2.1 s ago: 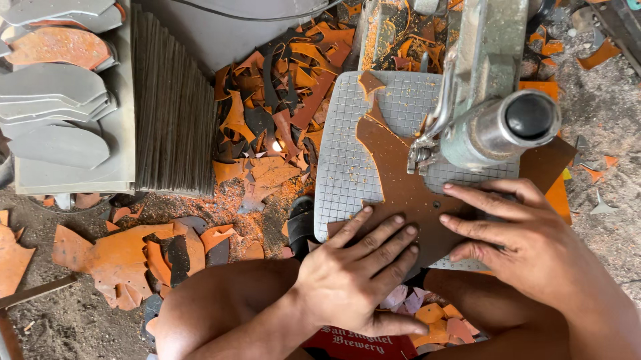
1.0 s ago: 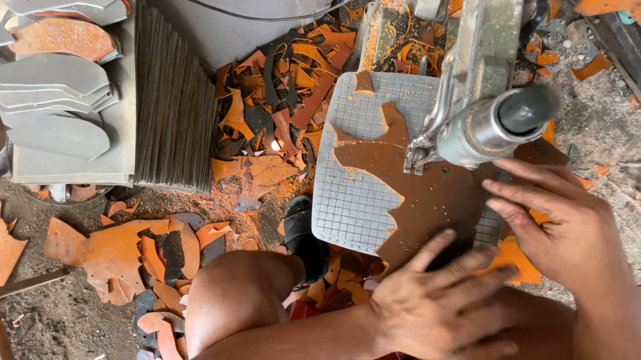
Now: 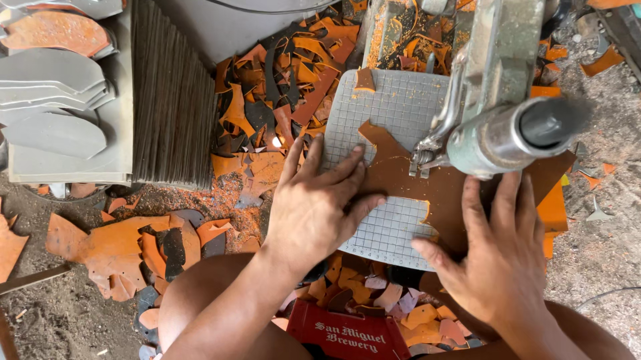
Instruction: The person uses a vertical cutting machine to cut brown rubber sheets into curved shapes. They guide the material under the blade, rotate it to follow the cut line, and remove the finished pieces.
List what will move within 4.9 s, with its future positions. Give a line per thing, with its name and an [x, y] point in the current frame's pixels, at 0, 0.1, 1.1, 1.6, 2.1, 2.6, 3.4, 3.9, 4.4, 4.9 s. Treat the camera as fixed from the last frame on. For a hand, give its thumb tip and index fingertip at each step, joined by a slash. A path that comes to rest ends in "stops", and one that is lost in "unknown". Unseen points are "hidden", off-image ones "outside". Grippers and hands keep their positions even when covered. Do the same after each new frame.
brown rubber sheet: [441, 195] [441, 190] [445, 178] [463, 178] [480, 204] [460, 223] [421, 228] [394, 197] [382, 186] [384, 184]
small curved brown rubber piece: hidden hidden hidden [394, 136] [373, 188] hidden hidden hidden hidden hidden
left hand: [380, 203]/[361, 167] [386, 201]/[367, 168] [389, 183]/[370, 151] [386, 158]/[371, 123] [343, 209]/[353, 181] [414, 289]/[407, 243] [368, 244]/[374, 199] [363, 266]/[375, 188] [337, 237]/[378, 170] [333, 227]/[382, 168]
right hand: [421, 244]/[474, 181] [428, 234]/[473, 179] [435, 202]/[461, 161] [435, 182]/[461, 151] [501, 201]/[498, 165] [473, 287]/[469, 252] [482, 257]/[466, 225] [437, 252]/[429, 229] [418, 248]/[410, 225] [411, 248]/[404, 227]

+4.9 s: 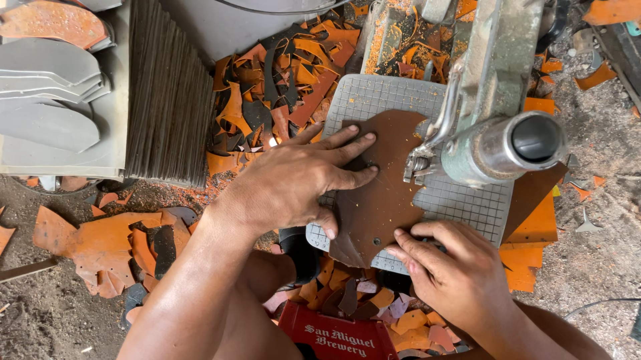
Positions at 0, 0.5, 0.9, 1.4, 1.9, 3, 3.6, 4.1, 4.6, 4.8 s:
brown rubber sheet: [381, 190] [388, 191] [399, 197] [409, 201] [417, 200] [417, 200] [423, 203] [424, 210] [424, 205] [423, 200]
left hand: [327, 231]/[380, 174] [339, 240]/[386, 173] [362, 247]/[385, 170] [393, 256]/[386, 173] [416, 253]/[388, 175] [370, 222]/[369, 167] [354, 232]/[366, 185] [377, 252]/[371, 208] [388, 251]/[375, 206] [385, 246]/[375, 199]
right hand: [405, 255]/[398, 234] [424, 249]/[419, 234] [435, 236]/[450, 225] [459, 217]/[482, 197] [467, 202]/[494, 170] [459, 239]/[452, 211] [483, 227]/[494, 208] [425, 258]/[485, 196] [413, 271]/[463, 208] [407, 259]/[455, 207]

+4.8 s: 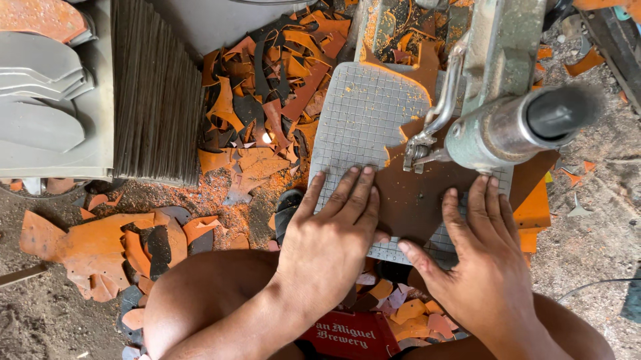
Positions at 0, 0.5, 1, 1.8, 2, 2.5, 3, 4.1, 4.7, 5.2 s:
brown rubber sheet: [419, 188] [418, 184] [414, 173] [410, 136] [409, 129] [406, 114] [398, 98] [374, 101] [371, 99] [367, 96]
left hand: [383, 237]/[371, 190] [383, 227]/[373, 179] [386, 219]/[375, 169] [390, 208]/[376, 158] [392, 205]/[376, 155] [397, 196]/[376, 147] [403, 184]/[373, 141] [362, 191]/[365, 149] [368, 187]/[364, 142] [371, 185]/[362, 144]
right hand: [405, 249]/[452, 194] [403, 234]/[440, 183] [406, 224]/[436, 170] [414, 211]/[436, 164] [417, 206]/[436, 158] [420, 196]/[439, 149] [426, 184]/[434, 129] [465, 150]/[442, 95] [455, 139]/[443, 91] [449, 131]/[443, 91]

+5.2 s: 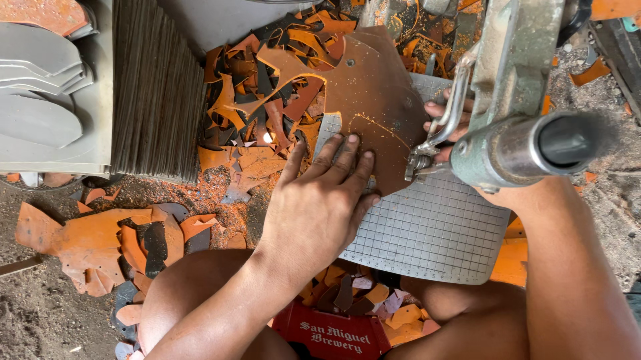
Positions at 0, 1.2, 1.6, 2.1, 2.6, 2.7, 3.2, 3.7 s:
brown rubber sheet: [373, 105] [368, 148] [366, 186] [363, 188] [366, 181] [366, 178] [364, 175] [369, 178]
left hand: [373, 197]/[365, 155] [378, 206]/[380, 128] [400, 224]/[365, 155] [389, 234]/[364, 161] [391, 227]/[357, 155] [384, 206]/[342, 142] [381, 213]/[347, 149] [375, 229]/[374, 169]
right hand: [454, 142]/[450, 101] [456, 143]/[464, 122] [411, 239]/[428, 212] [416, 228]/[424, 206] [417, 222]/[425, 198] [416, 221]/[427, 198] [413, 220]/[432, 198] [419, 214]/[432, 200]

